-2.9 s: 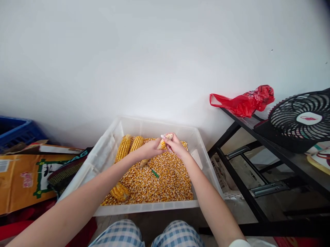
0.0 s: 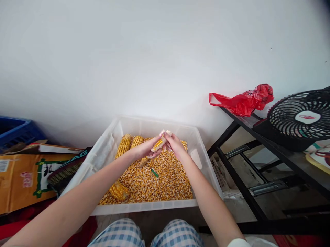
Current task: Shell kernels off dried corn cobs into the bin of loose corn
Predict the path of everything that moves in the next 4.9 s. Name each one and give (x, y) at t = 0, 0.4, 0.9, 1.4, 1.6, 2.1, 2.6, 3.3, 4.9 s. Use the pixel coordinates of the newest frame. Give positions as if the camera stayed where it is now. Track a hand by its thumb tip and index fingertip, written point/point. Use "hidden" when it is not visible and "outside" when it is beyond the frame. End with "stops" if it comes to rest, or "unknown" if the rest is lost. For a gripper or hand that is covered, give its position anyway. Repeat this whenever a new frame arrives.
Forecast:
left hand: (163, 135)/(164, 149) (162, 134)/(158, 151) (161, 134)/(162, 152) (162, 135)/(164, 153) (160, 134)/(164, 152) (161, 134)/(160, 150) (161, 135)/(158, 151) (168, 143)/(163, 151) unknown
right hand: (166, 132)/(166, 139) (160, 140)/(163, 131) (158, 143)/(164, 128) (157, 147)/(166, 127) (158, 147)/(167, 126) (155, 150)/(167, 126) (154, 149)/(166, 127) (168, 132)/(170, 128) (158, 141)/(166, 131)

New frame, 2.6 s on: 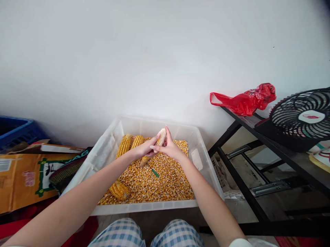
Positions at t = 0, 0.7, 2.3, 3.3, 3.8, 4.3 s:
left hand: (161, 135)/(159, 151) (168, 143)/(163, 151) unknown
right hand: (154, 148)/(166, 126) (168, 131)/(170, 128) (158, 140)/(166, 130) (160, 139)/(165, 134) (162, 142)/(163, 130) (161, 141)/(162, 132)

